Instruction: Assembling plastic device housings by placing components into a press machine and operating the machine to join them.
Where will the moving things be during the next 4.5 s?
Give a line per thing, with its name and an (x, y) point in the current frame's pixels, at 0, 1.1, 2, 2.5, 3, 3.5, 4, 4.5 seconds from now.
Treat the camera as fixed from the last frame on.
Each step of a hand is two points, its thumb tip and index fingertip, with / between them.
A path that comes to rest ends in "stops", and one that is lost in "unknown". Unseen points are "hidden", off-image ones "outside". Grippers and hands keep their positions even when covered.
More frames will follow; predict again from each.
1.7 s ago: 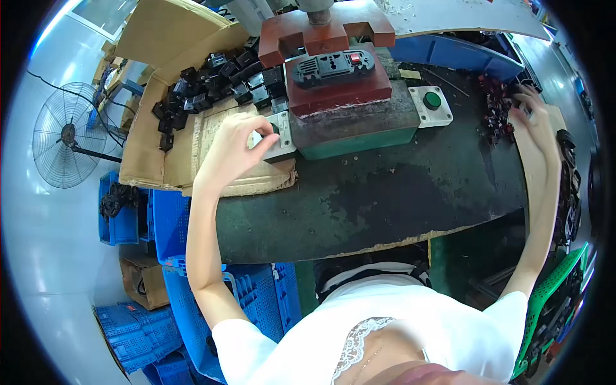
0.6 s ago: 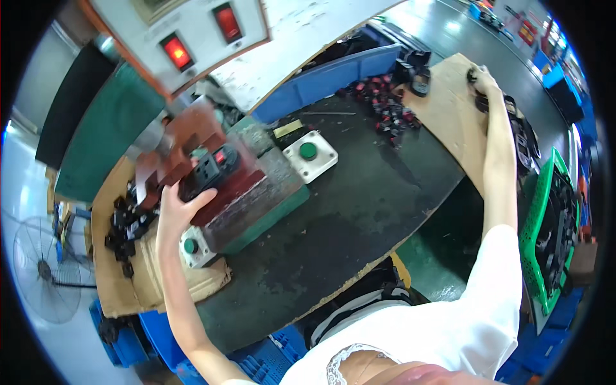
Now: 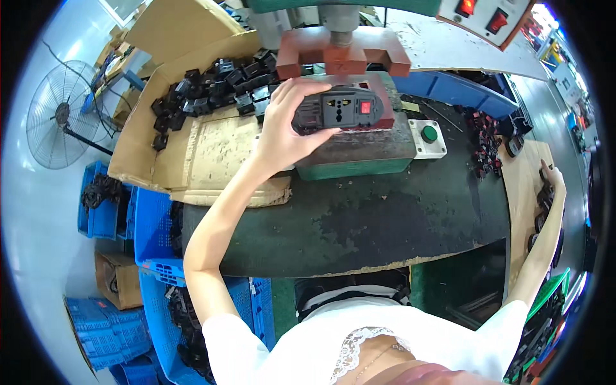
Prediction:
black oval housing with socket and red switch: (337, 109) (149, 232) hidden hidden hidden hidden hidden hidden
black oval plastic housing: (547, 175) (322, 92) (337, 92) stops
black square socket insert: hidden hidden (228, 108) (224, 89) (305, 88) (331, 82) (333, 82) (333, 87)
left hand: (332, 126)/(327, 87) (160, 235)/(131, 223) (227, 115)/(229, 97) (221, 96)/(222, 82) (323, 94)/(310, 69) (343, 94)/(342, 72) (334, 98)/(334, 71) (333, 101)/(335, 76)
right hand: (540, 166)/(546, 175) (345, 102)/(319, 88) (478, 101)/(480, 100) (466, 109)/(467, 103) (460, 104)/(463, 95) (462, 96)/(463, 88) (460, 100)/(462, 90) (456, 98)/(463, 94)

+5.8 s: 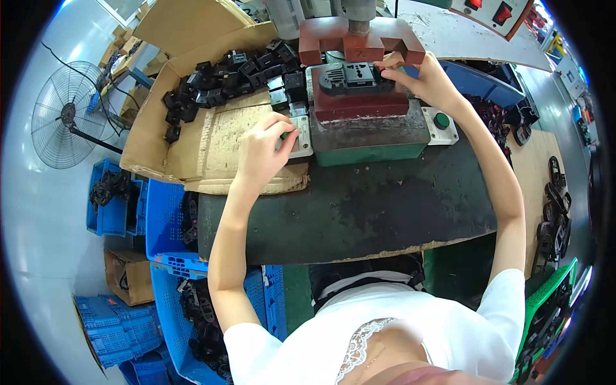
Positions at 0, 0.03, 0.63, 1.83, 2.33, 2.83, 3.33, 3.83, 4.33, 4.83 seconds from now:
black oval plastic housing: (356, 79) (356, 79) (356, 79) (356, 79) (361, 77) (358, 82) (307, 107) (233, 170) (177, 206) hidden
black oval plastic housing: (522, 134) (522, 134) (522, 134) (522, 134) (526, 142) (539, 139) (385, 91) (347, 77) (360, 78) (360, 78)
black square socket insert: (358, 74) (358, 74) (358, 74) (358, 74) (356, 75) (360, 82) (306, 105) (236, 168) (178, 205) hidden
small red rocker switch: (382, 70) (382, 70) (380, 74) (380, 74) (379, 74) (386, 84) (338, 90) (254, 154) (187, 198) hidden
left hand: (297, 130)/(291, 130) (297, 131)/(291, 130) (297, 142)/(291, 137) (289, 116)/(282, 118) (346, 97)/(335, 67) (347, 104)/(338, 67) (308, 138)/(287, 92) (250, 190)/(216, 158) (184, 215)/(152, 199) (264, 121)/(262, 102)
right hand: (387, 75)/(382, 65) (387, 75)/(382, 66) (449, 119)/(445, 112) (539, 121)/(540, 116) (531, 142)/(530, 144) (535, 146)/(544, 144) (405, 115)/(390, 88) (366, 88)/(342, 75) (466, 86)/(456, 61) (481, 89)/(479, 83)

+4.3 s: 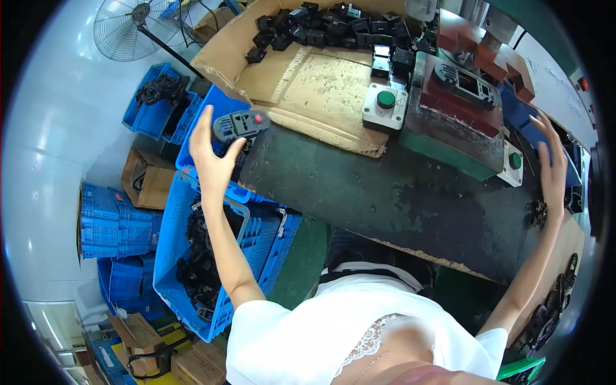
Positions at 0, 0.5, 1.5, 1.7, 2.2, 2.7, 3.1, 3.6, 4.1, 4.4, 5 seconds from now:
black square socket insert: hidden hidden (380, 49) (393, 48) (431, 63) (465, 81) (460, 75) (464, 77) (469, 81) stops
small red rocker switch: hidden hidden hidden hidden (529, 159) (527, 146) (528, 148) (525, 143) (525, 139) (523, 139) (515, 135)
left hand: (240, 137)/(214, 109) (353, 82)/(357, 63) (345, 22)/(373, 40) (354, 20)/(384, 38) (416, 74)/(417, 48) (446, 78)/(437, 56) (450, 80)/(445, 56) (454, 86)/(447, 61) (446, 85)/(452, 65) (448, 88)/(455, 70) (386, 110)/(384, 103)
right hand: (541, 140)/(541, 114) (549, 150)/(549, 144) (533, 208)/(537, 199) (531, 206)/(536, 196) (530, 167)/(533, 162) (530, 154)/(529, 141) (526, 151)/(530, 147) (529, 149)/(529, 139) (529, 149)/(537, 129) (527, 150)/(534, 131) (518, 145)/(524, 128)

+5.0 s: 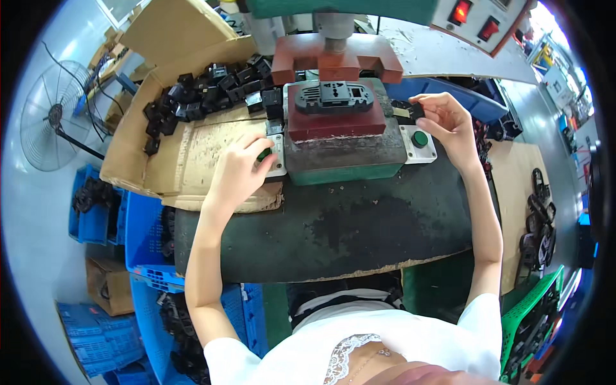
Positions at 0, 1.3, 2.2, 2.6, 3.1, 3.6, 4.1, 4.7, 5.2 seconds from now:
black oval plastic housing: (334, 97) (334, 97) (334, 97) (334, 97) (333, 98) (290, 144) (217, 183) (155, 211) hidden
black oval plastic housing: hidden hidden hidden hidden hidden hidden (540, 180) (531, 162) (380, 145)
black square socket insert: (334, 92) (334, 92) (334, 92) (334, 92) (339, 97) (290, 148) (208, 190) (151, 213) hidden
small red rocker switch: (417, 112) (367, 91) (362, 93) (359, 94) (359, 95) (323, 138) (251, 153) (171, 184) hidden
left hand: (273, 157)/(269, 150) (270, 159)/(263, 157) (274, 161)/(267, 152) (278, 135)/(268, 121) (324, 120)/(314, 80) (280, 164)/(259, 124) (226, 211)/(190, 176) (170, 228)/(136, 211) (142, 219)/(127, 214)
right hand: (419, 123)/(419, 104) (371, 98)/(369, 86) (425, 146)/(427, 137) (431, 115)/(431, 113) (429, 121)/(429, 117) (527, 155)/(541, 153) (528, 187)/(533, 188) (526, 158)/(526, 148) (387, 155)/(380, 137)

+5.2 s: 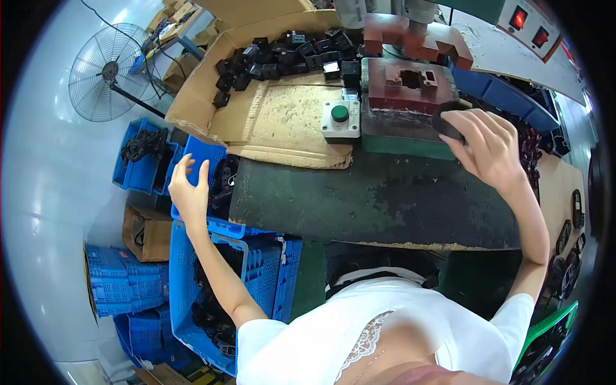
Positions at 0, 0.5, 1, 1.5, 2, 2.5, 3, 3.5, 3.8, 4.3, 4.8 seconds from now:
black oval plastic housing: (450, 119) (408, 75) stops
black square socket insert: (331, 70) (331, 70) (321, 70) (314, 68) (313, 85) (311, 65) (377, 65) (417, 68) (413, 65) (409, 70) (414, 72)
left hand: (205, 162)/(189, 156) (317, 86)/(319, 66) (325, 77)/(317, 62) (297, 63)/(307, 59) (316, 94)/(312, 74) (298, 68)/(301, 50) (367, 79)/(364, 47) (416, 76)/(409, 57) (414, 77)/(408, 58) (404, 81)/(409, 63) (399, 73)/(396, 58)
right hand: (453, 133)/(450, 114) (432, 79)/(434, 82) (424, 82)/(421, 59) (437, 90)/(432, 66) (542, 115)/(540, 110) (528, 136)/(525, 128) (524, 136)/(522, 128) (519, 140)/(520, 131) (519, 140)/(520, 132) (518, 146)/(520, 136) (514, 138)/(516, 126)

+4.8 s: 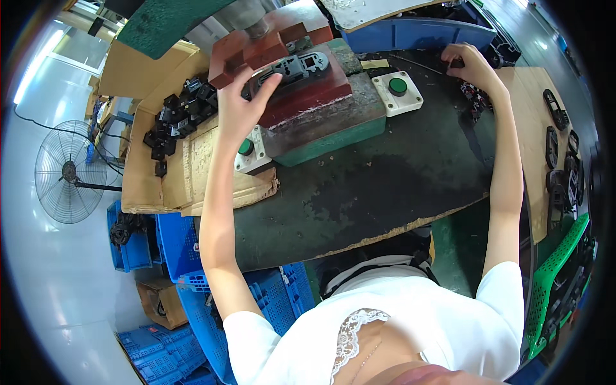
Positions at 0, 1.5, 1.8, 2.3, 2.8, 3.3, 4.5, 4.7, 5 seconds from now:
black oval plastic housing: (292, 73) (292, 73) (292, 73) (292, 73) (292, 73) hidden (282, 75) (285, 73) (274, 123)
black oval plastic housing: (555, 109) (555, 109) (555, 109) (555, 109) (555, 109) (555, 109) (543, 104) (542, 94) (491, 47)
black square socket insert: (289, 69) (289, 69) (289, 69) (289, 69) (289, 69) hidden (284, 72) (282, 73) (264, 130)
small red rocker switch: (455, 64) (326, 49) (326, 47) (330, 51) (325, 53) hidden (299, 64) (302, 60) (307, 109)
left hand: (278, 78)/(270, 64) (256, 142)/(248, 148) (257, 143)/(248, 148) (254, 146)/(249, 145) (257, 153)/(247, 148) (257, 153)/(247, 147) (287, 94)/(274, 66) (290, 95)/(264, 69) (277, 137)/(255, 110)
right hand: (451, 70)/(446, 57) (326, 58)/(319, 50) (327, 57)/(318, 49) (332, 58)/(324, 44) (414, 94)/(405, 80) (412, 93)/(407, 80) (541, 110)/(548, 110) (539, 100)/(547, 101) (491, 48)/(492, 28)

